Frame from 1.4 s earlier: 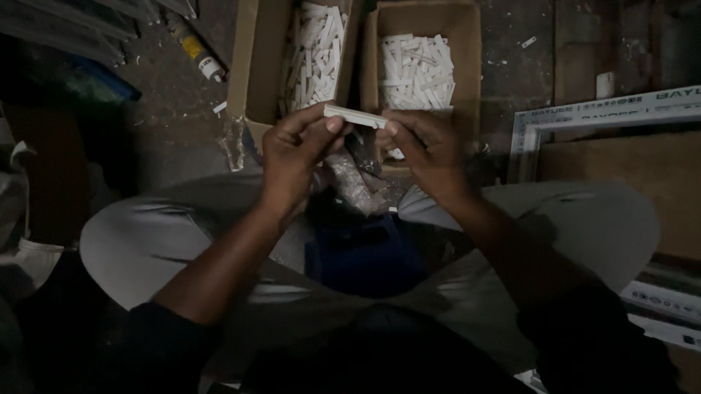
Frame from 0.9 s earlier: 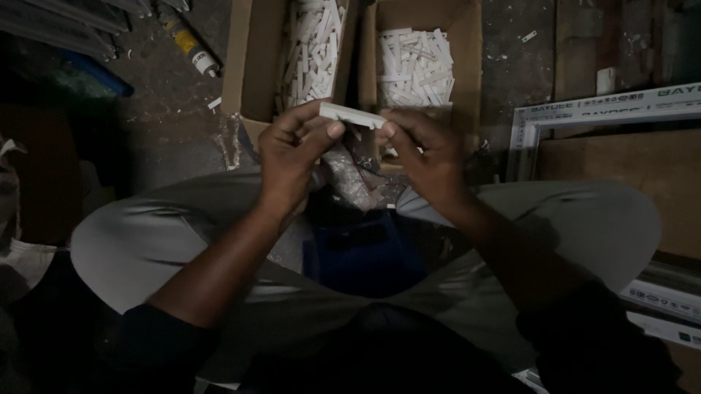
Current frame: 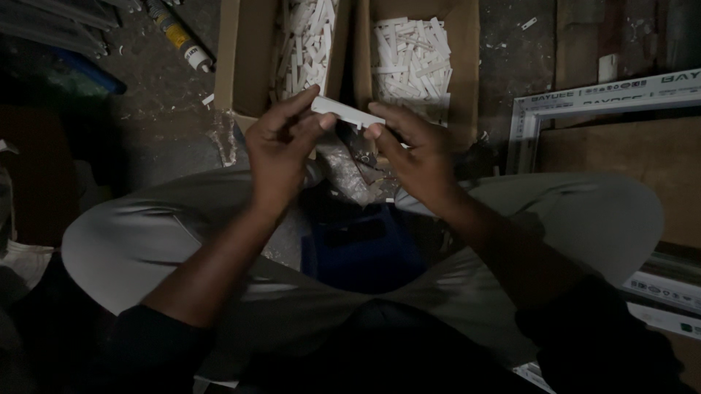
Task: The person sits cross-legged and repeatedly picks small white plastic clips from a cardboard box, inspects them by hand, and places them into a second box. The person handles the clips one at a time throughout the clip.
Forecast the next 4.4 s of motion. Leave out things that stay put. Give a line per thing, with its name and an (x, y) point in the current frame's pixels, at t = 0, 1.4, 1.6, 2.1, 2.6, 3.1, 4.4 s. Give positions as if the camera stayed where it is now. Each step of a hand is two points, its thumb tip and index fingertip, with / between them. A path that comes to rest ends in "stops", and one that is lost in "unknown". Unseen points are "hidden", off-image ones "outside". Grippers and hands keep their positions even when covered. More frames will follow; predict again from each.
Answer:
white plastic clip: (348, 114) (365, 148) (363, 134) (347, 94) (389, 112) hidden hidden
left hand: (328, 121)/(314, 90) (355, 147)/(355, 129) (343, 136)/(345, 114) (322, 115)/(317, 98) (318, 114)/(304, 80) (297, 89)/(294, 77) (294, 105)/(290, 84)
right hand: (370, 133)/(372, 107) (371, 137)/(366, 127) (411, 91)/(406, 92) (506, 34)/(521, 9) (382, 133)/(385, 113) (378, 220)/(363, 171) (375, 123)/(372, 88)

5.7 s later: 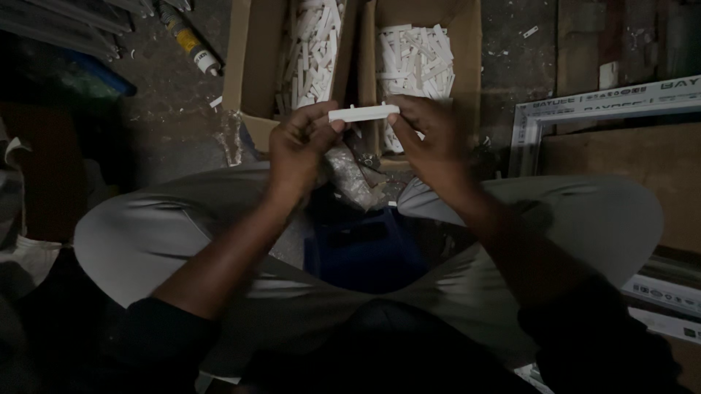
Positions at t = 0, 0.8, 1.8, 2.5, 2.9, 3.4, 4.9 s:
white plastic clip: (364, 113) (367, 126) (364, 141) (362, 148) (352, 124) (351, 130) (355, 151)
left hand: (339, 124)/(335, 105) (345, 123)/(345, 97) (372, 163)/(360, 100) (366, 154)/(366, 109) (358, 149)/(332, 73) (368, 180)/(343, 80) (361, 198)/(361, 106)
right hand: (390, 119)/(389, 100) (388, 113)/(385, 97) (374, 146)/(376, 150) (373, 144)/(374, 150) (370, 155)/(374, 155) (362, 159)/(370, 162) (361, 142)/(377, 152)

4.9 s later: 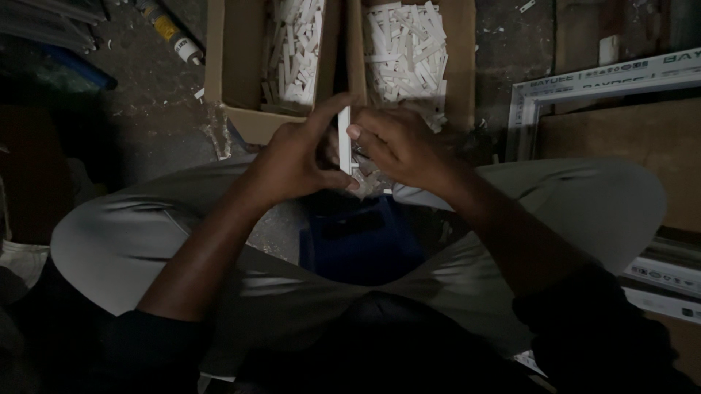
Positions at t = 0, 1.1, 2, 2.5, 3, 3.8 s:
white plastic clip: (345, 140) (337, 124) (347, 137) (347, 145) (342, 154) (349, 156)
left hand: (353, 188)/(350, 92) (350, 171)/(336, 72) (357, 183)/(353, 93) (352, 151)/(354, 105) (342, 153)/(348, 121) (354, 164)/(349, 120)
right hand: (351, 131)/(369, 141) (349, 154)/(361, 164) (359, 127)/(366, 134) (353, 143)/(360, 144) (349, 149)/(356, 152) (354, 133)/(362, 141)

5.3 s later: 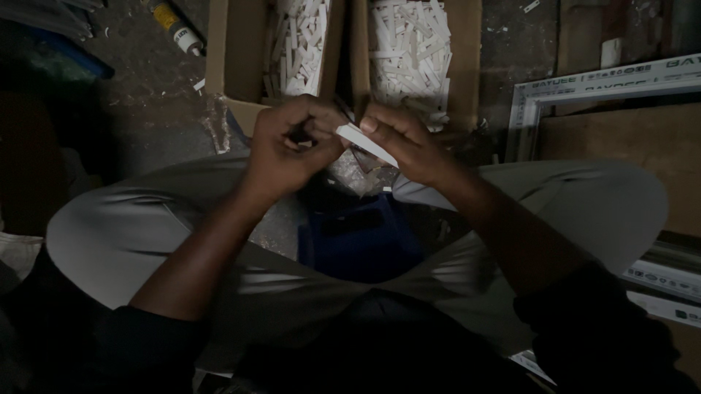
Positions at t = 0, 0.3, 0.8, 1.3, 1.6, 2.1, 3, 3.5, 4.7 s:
white plastic clip: hidden hidden hidden hidden hidden hidden hidden (342, 122) (358, 128)
left hand: (345, 141)/(341, 123) (345, 141)/(341, 122) (336, 155)/(335, 142) (342, 151)/(338, 130) (252, 53)/(239, 24) (294, 75)/(289, 68) (285, 30)/(280, 25) (322, 120)/(315, 80) (326, 144)/(319, 125)
right hand: (369, 124)/(364, 141) (373, 123)/(373, 144) (474, 36)/(449, 52) (367, 166)/(360, 111) (409, 97)/(437, 29) (393, 212)/(382, 166) (381, 177)/(370, 142) (369, 127)/(356, 139) (383, 140)/(385, 124)

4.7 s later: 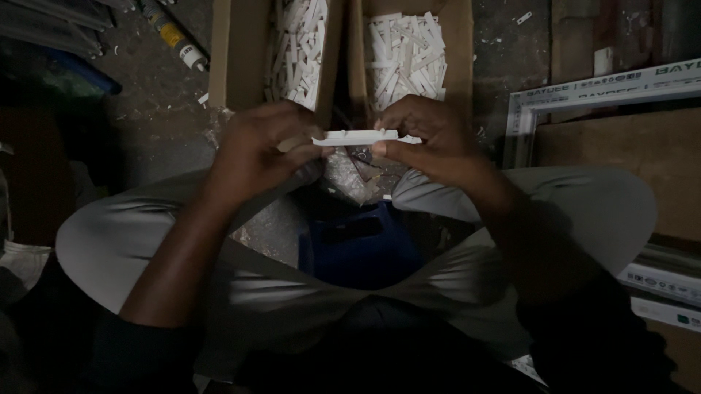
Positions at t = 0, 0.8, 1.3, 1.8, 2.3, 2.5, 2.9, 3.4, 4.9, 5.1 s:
white plastic clip: (355, 137) (357, 121) (356, 117) (351, 115) (344, 121) (353, 127) (363, 150) (351, 136) hidden hidden
white plastic clip insert: hidden hidden hidden hidden (352, 110) (357, 116) (368, 118) hidden hidden hidden
left hand: (324, 153)/(317, 134) (322, 137)/(316, 133) (326, 143)/(322, 135) (335, 131)/(325, 108) (329, 129)/(323, 115) (332, 138)/(332, 122) (337, 151)/(341, 135) (332, 145)/(327, 135) (301, 96)/(299, 92) (295, 83)/(293, 76)
right hand: (379, 148)/(381, 133) (381, 123)/(376, 110) (380, 118)/(377, 104) (379, 123)/(385, 107) (374, 130)/(381, 117) (383, 115)/(389, 103) (398, 98)/(397, 93) (383, 118)/(385, 85) (390, 241)/(368, 197) (389, 228)/(369, 182)

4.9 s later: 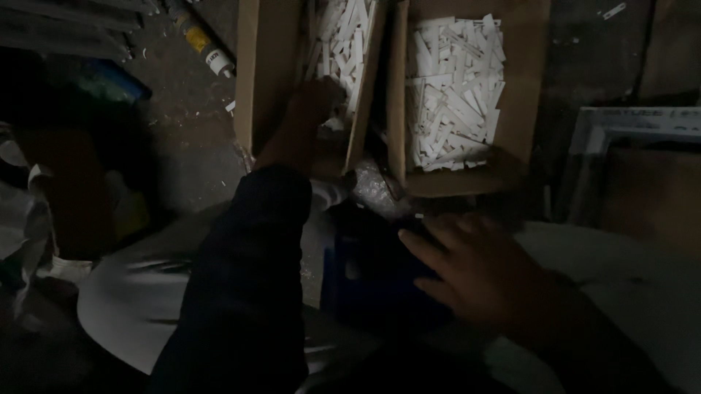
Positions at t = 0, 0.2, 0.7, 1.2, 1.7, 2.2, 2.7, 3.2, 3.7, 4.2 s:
white plastic clip: hidden hidden (352, 127) (385, 136) (391, 137) (371, 146) (389, 188) (387, 191) (389, 192) (364, 147)
left hand: (334, 100)/(332, 94) (328, 87)/(326, 78) (310, 133)/(312, 124) (353, 153)/(350, 129) (356, 155)/(349, 128) (342, 143)/(336, 119) (372, 174)/(383, 152) (378, 177)/(387, 161) (377, 180)/(390, 164) (335, 144)/(335, 117)
right hand: (419, 289)/(399, 234) (419, 275)/(401, 219) (409, 171)/(412, 123) (417, 145)/(422, 125) (425, 144)/(427, 121) (404, 163)/(404, 150) (394, 170)/(390, 159) (398, 166)/(397, 162) (396, 162)/(393, 158) (387, 172)/(390, 143)

